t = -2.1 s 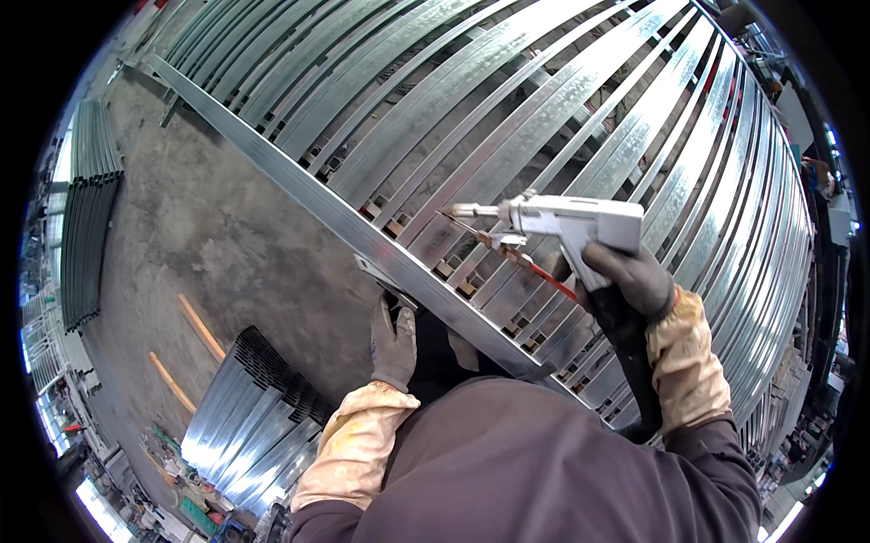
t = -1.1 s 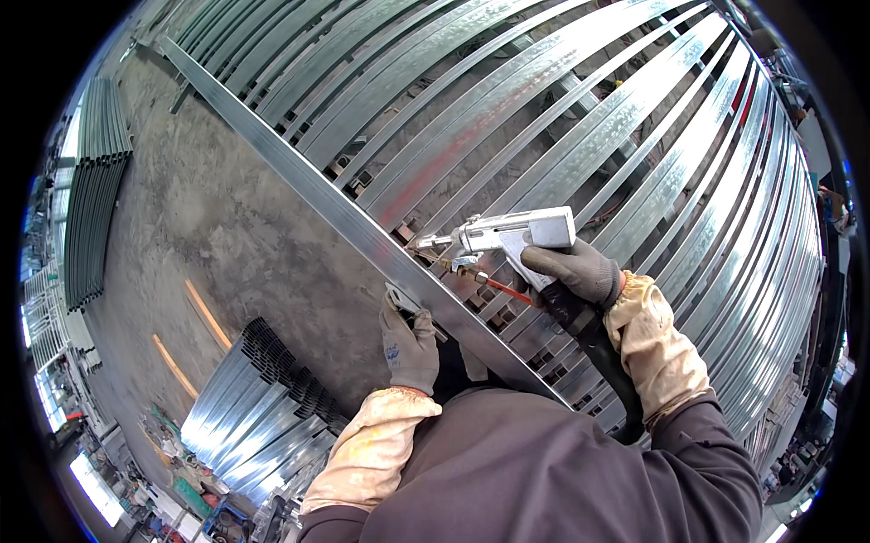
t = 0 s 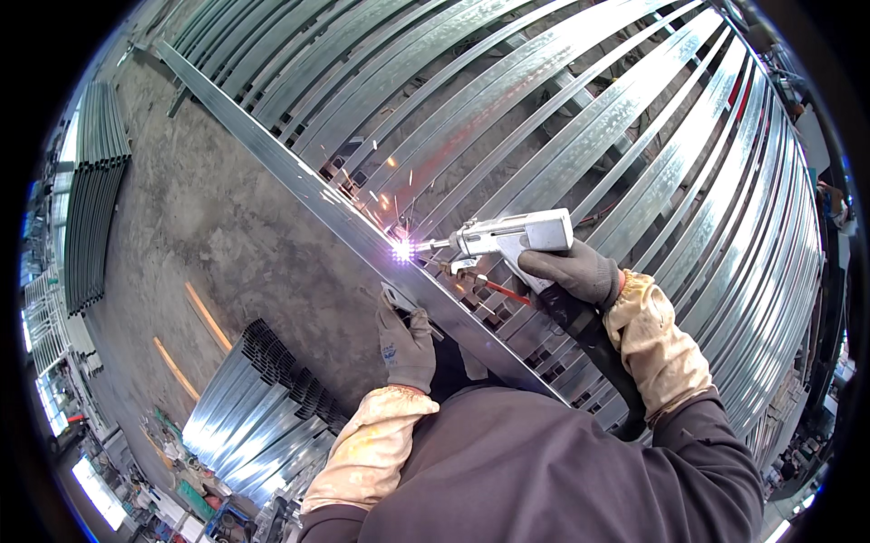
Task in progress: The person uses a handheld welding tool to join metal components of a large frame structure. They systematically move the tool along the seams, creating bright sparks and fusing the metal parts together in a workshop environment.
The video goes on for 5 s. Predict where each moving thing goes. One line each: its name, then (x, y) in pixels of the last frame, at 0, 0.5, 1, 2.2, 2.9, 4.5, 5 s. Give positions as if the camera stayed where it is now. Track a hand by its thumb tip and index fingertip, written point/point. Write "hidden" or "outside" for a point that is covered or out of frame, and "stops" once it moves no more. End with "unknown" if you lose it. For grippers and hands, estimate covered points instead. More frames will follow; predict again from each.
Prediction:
silver handheld laser welding gun: (514, 242) (519, 245) (533, 239) (473, 181) (470, 183) (449, 190) (450, 190)
left hand: (420, 313)/(383, 291) (419, 313)/(384, 290) (415, 313)/(387, 289) (391, 235)/(321, 206) stops
right hand: (522, 261)/(509, 251) (525, 266)/(512, 260) (540, 258)/(528, 255) (478, 198)/(468, 199) (478, 195)/(466, 198) (453, 209)/(442, 202) (453, 211)/(443, 205)

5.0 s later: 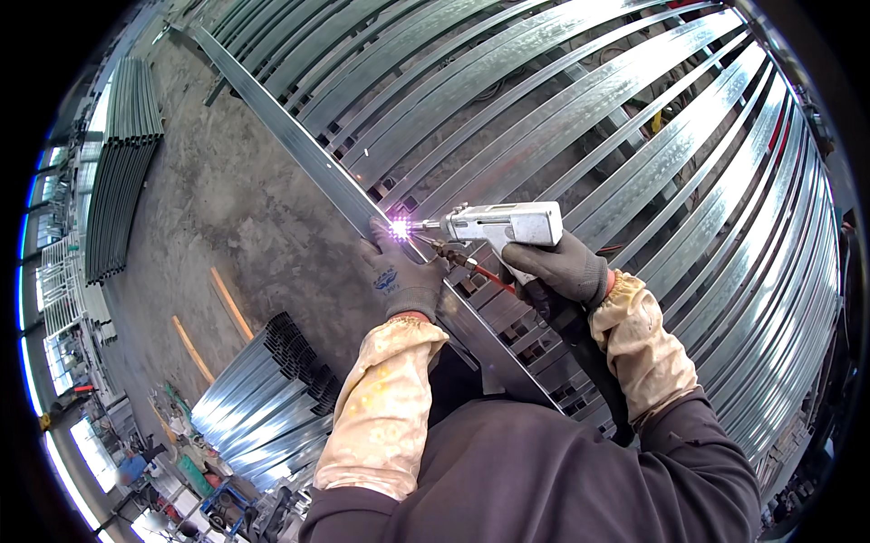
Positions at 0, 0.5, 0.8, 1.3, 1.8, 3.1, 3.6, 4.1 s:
silver handheld laser welding gun: (503, 231) (505, 233) (506, 234) (508, 236) (511, 239) (518, 246) (519, 249) (522, 252)
left hand: (438, 260)/(367, 224) (438, 257)/(367, 225) (439, 259)/(366, 224) (441, 257)/(367, 223) (441, 258)/(367, 223) (363, 232)/(357, 224) (356, 223)/(350, 222) (356, 224)/(350, 224)
right hand: (505, 254)/(493, 244) (508, 257)/(495, 246) (509, 257)/(495, 247) (511, 259)/(499, 250) (513, 263)/(502, 252) (522, 268)/(508, 257) (523, 270)/(512, 259) (526, 275)/(512, 258)

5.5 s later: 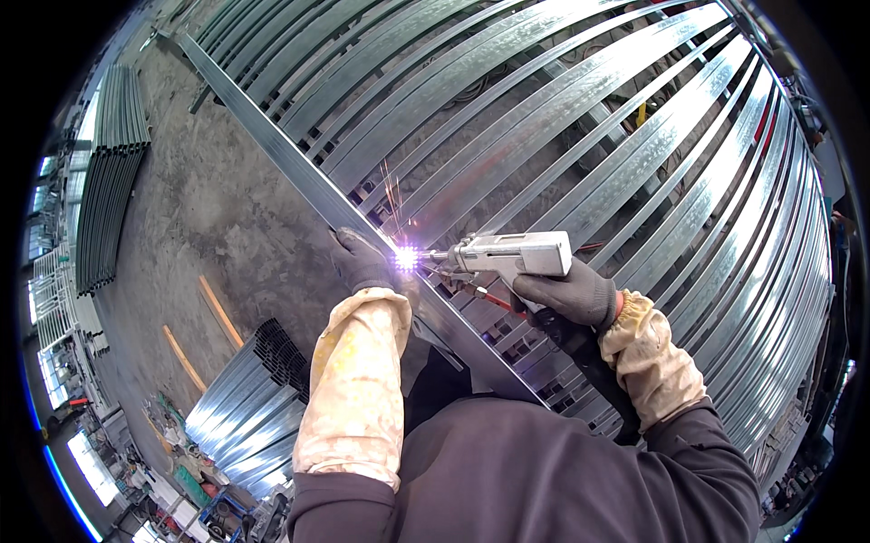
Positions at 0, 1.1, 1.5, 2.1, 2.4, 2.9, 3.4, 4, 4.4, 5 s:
silver handheld laser welding gun: (513, 261) (523, 268) (500, 238) (486, 234) (485, 235) (486, 237) (493, 233) (465, 201) stops
right hand: (516, 281)/(506, 280) (526, 290)/(512, 276) (502, 259)/(489, 240) (488, 257)/(477, 233) (488, 256)/(477, 239) (488, 257)/(478, 240) (496, 250)/(483, 233) (467, 219)/(459, 210) stops

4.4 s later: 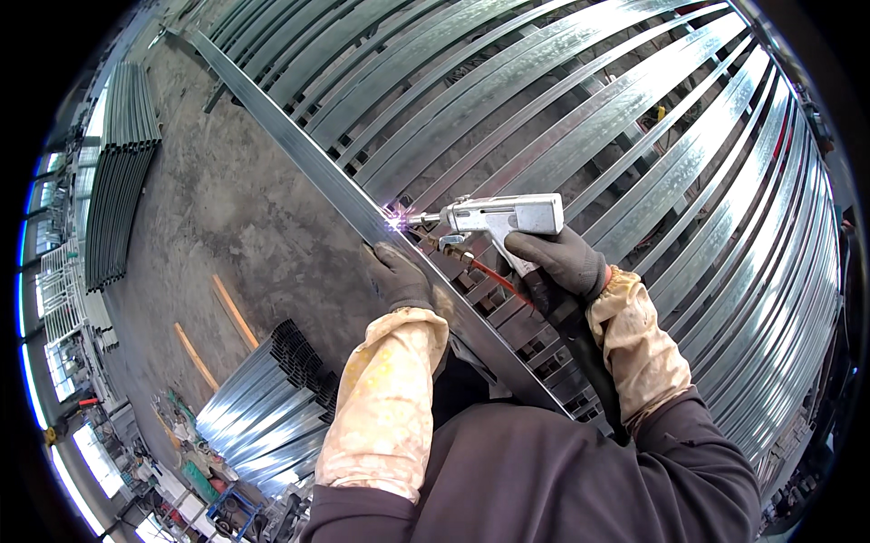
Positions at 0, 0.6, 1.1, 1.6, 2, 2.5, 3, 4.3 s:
silver handheld laser welding gun: (504, 223) (504, 224) (508, 228) (512, 233) (531, 228) (485, 180) (512, 169) (444, 173)
left hand: (379, 243)/(366, 241) (379, 244)/(367, 239) (379, 243)/(367, 239) (379, 243)/(366, 241) (380, 243)/(367, 239) (384, 244)/(369, 243) (398, 214)/(337, 215) (393, 213)/(328, 215)
right hand: (508, 241)/(498, 231) (508, 244)/(497, 232) (511, 246)/(501, 236) (515, 253)/(503, 239) (533, 246)/(523, 236) (488, 194)/(478, 187) (518, 182)/(509, 175) (446, 189)/(440, 182)

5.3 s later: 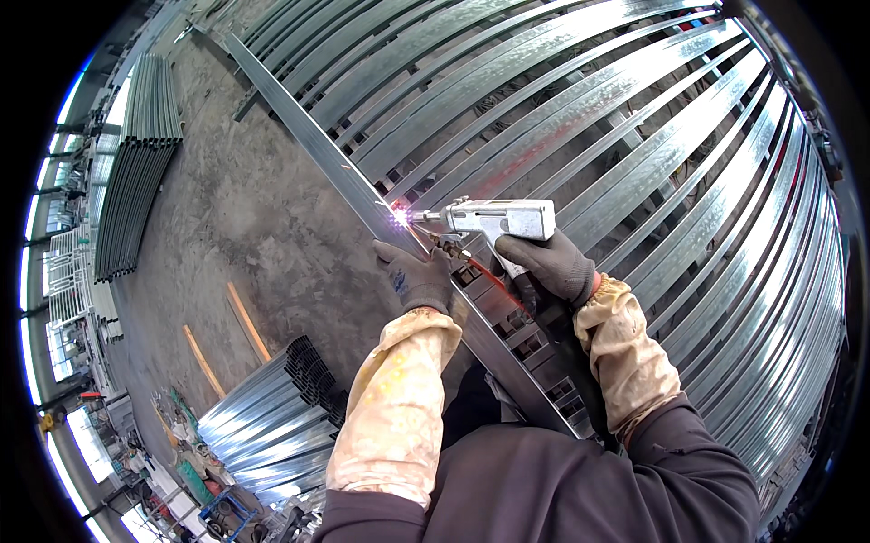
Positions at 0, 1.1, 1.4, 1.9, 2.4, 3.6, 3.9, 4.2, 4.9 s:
silver handheld laser welding gun: (496, 225) (503, 229) (503, 230) (506, 233) (510, 235) (516, 240) (517, 242) (519, 245) (524, 248)
left hand: (436, 251)/(371, 246) (436, 248)/(373, 242) (436, 245)/(373, 241) (433, 241)/(384, 239) (434, 250)/(371, 243) (401, 249)/(369, 240) stops
right hand: (499, 243)/(490, 228) (504, 249)/(496, 229) (506, 251)/(495, 229) (510, 253)/(496, 231) (514, 254)/(503, 236) (520, 260)/(509, 251) (521, 262)/(508, 250) (524, 265)/(513, 253) (528, 267)/(519, 255)

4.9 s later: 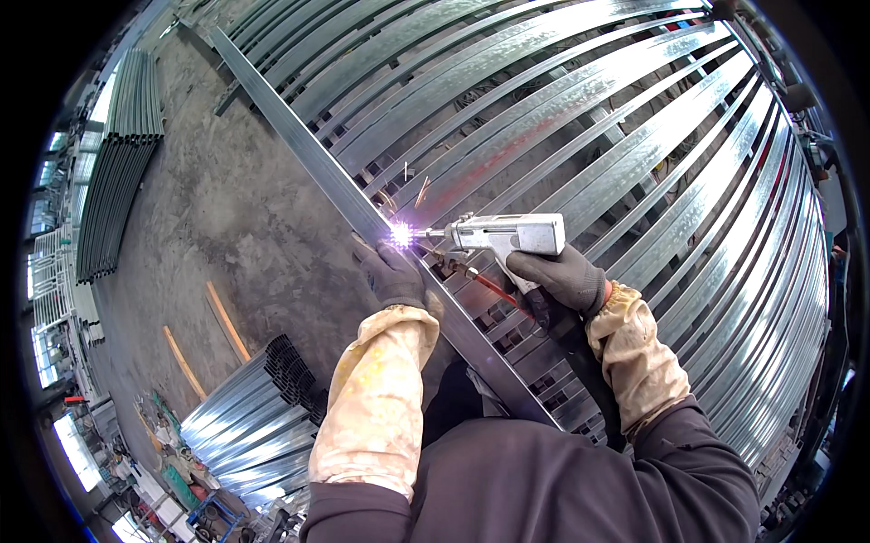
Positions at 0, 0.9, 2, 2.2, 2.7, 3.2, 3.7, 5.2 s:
silver handheld laser welding gun: (506, 240) (511, 247) (484, 223) (477, 218) (475, 216) (476, 218) (475, 217) (481, 221)
right hand: (510, 259)/(500, 247) (515, 268)/(503, 244) (485, 240)/(477, 222) (479, 236)/(469, 221) (475, 234)/(467, 229) (476, 234)/(466, 223) (477, 234)/(467, 225) (484, 239)/(472, 228)

